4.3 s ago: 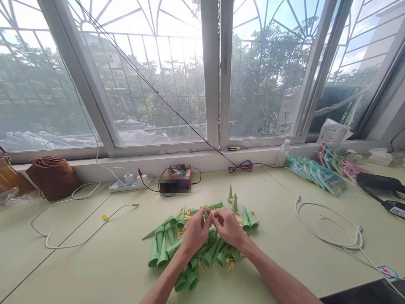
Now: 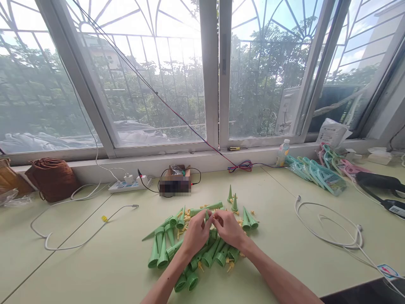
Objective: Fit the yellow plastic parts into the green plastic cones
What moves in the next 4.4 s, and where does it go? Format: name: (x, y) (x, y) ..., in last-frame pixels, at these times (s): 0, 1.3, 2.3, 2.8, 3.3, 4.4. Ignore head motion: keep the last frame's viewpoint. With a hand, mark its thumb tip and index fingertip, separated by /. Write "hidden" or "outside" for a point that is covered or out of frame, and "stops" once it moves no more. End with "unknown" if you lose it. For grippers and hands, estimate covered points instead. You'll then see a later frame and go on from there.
left hand: (212, 216)/(213, 221) (211, 214)/(212, 216) (210, 214)/(211, 218) (211, 214)/(213, 211) (213, 222)/(215, 208) (215, 222)/(214, 208)
right hand: (213, 218)/(216, 226) (214, 208)/(215, 217) (213, 214)/(215, 221) (213, 214)/(213, 221) stops

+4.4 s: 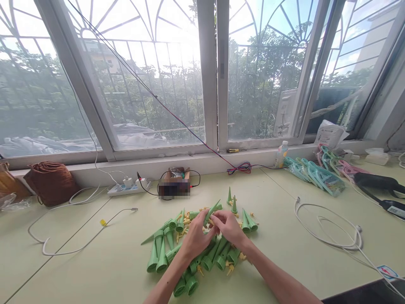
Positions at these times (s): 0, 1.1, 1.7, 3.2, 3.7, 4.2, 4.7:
right hand: (210, 215)/(211, 224) (209, 217)/(209, 223) (209, 221)/(209, 230) (209, 220)/(210, 229) (210, 222)/(210, 232) (208, 220)/(209, 230) (211, 221)/(213, 233)

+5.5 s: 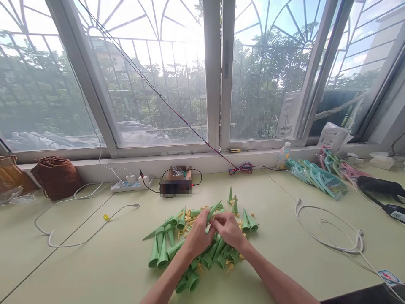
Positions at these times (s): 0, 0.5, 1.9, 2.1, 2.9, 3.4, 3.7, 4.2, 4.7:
green plastic cone: (211, 214) (210, 214) (197, 207) (198, 206) (199, 207) stops
small yellow plastic part: hidden hidden hidden hidden hidden (208, 222) (210, 220) (214, 212) (213, 212)
left hand: (213, 224)/(216, 214) (214, 224)/(215, 213) (201, 205)/(200, 209) (202, 205)/(201, 210) (204, 207)/(203, 212) stops
right hand: (211, 219)/(213, 231) (210, 218)/(210, 228) (207, 230)/(204, 225) (204, 235)/(200, 231) (203, 236)/(205, 238) (209, 222)/(208, 231) (211, 219)/(209, 224) (216, 211)/(214, 213) (215, 212)/(213, 214)

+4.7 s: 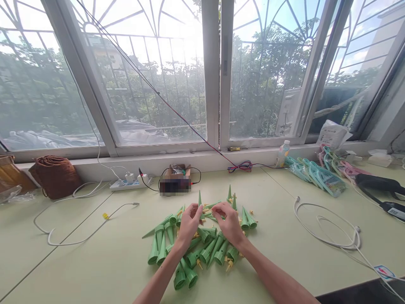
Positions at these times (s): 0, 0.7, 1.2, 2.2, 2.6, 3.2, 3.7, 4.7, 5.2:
right hand: (214, 210)/(212, 212) (214, 210)/(212, 212) (212, 211)/(212, 211) (209, 215)/(207, 217) (211, 213)/(211, 223) (211, 212)/(211, 222) (210, 214)/(209, 217) (211, 213)/(213, 225) (211, 213)/(212, 223)

